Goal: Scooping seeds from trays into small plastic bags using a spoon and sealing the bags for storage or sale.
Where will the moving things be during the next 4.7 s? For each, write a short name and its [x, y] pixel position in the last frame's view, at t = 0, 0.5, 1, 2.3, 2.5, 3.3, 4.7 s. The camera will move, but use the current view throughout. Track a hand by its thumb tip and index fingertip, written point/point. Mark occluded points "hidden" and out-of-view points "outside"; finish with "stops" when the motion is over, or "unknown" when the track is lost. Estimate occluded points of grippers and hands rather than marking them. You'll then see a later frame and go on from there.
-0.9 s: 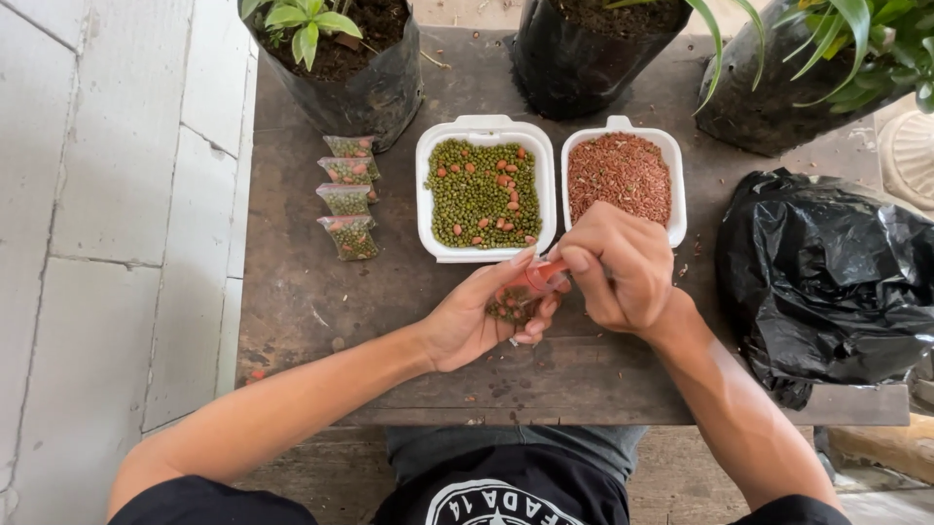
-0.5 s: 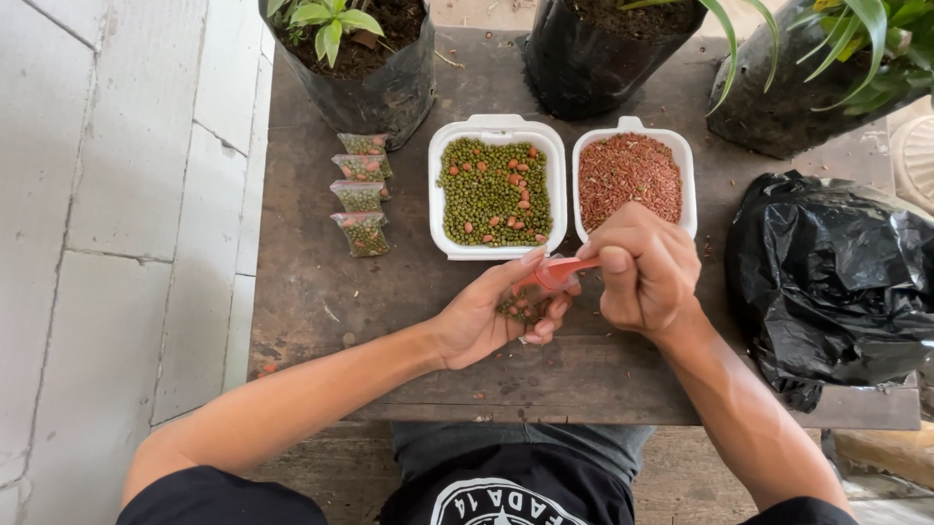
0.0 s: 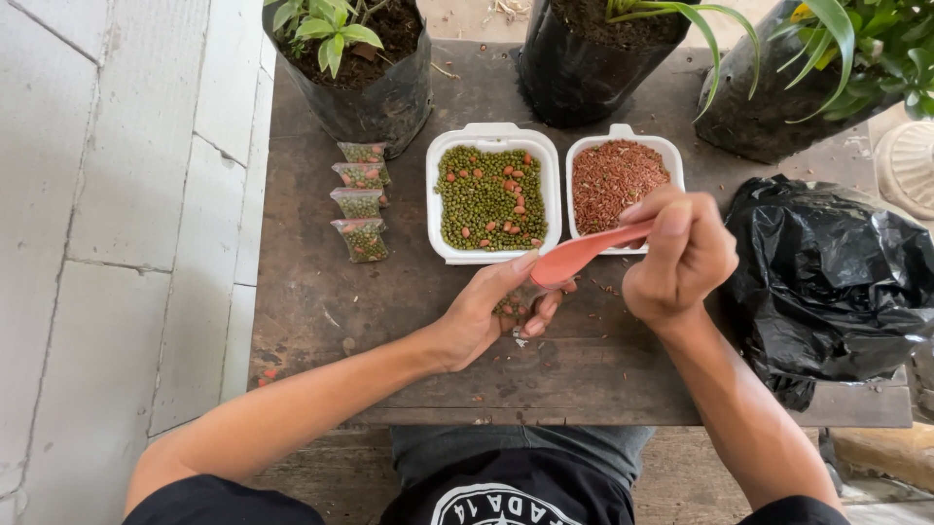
pink plastic spoon: [588, 248] [558, 185] [542, 184] [545, 183] [563, 169] [576, 210] [615, 170]
small clear plastic seed bag: [518, 303] [541, 309] [540, 305] [538, 312] [537, 294] [510, 281] [536, 296]
left hand: [527, 259]/[570, 283] [562, 304]/[581, 304] [555, 300]/[577, 301] [572, 337]/[572, 290] [542, 278]/[564, 277] [501, 233]/[558, 259] [536, 276]/[571, 296]
right hand: [687, 206]/[636, 216] [609, 164]/[586, 169] [583, 175]/[572, 166] [581, 181]/[587, 158] [612, 159]/[616, 133] [622, 173]/[617, 146] [669, 151]/[672, 124]

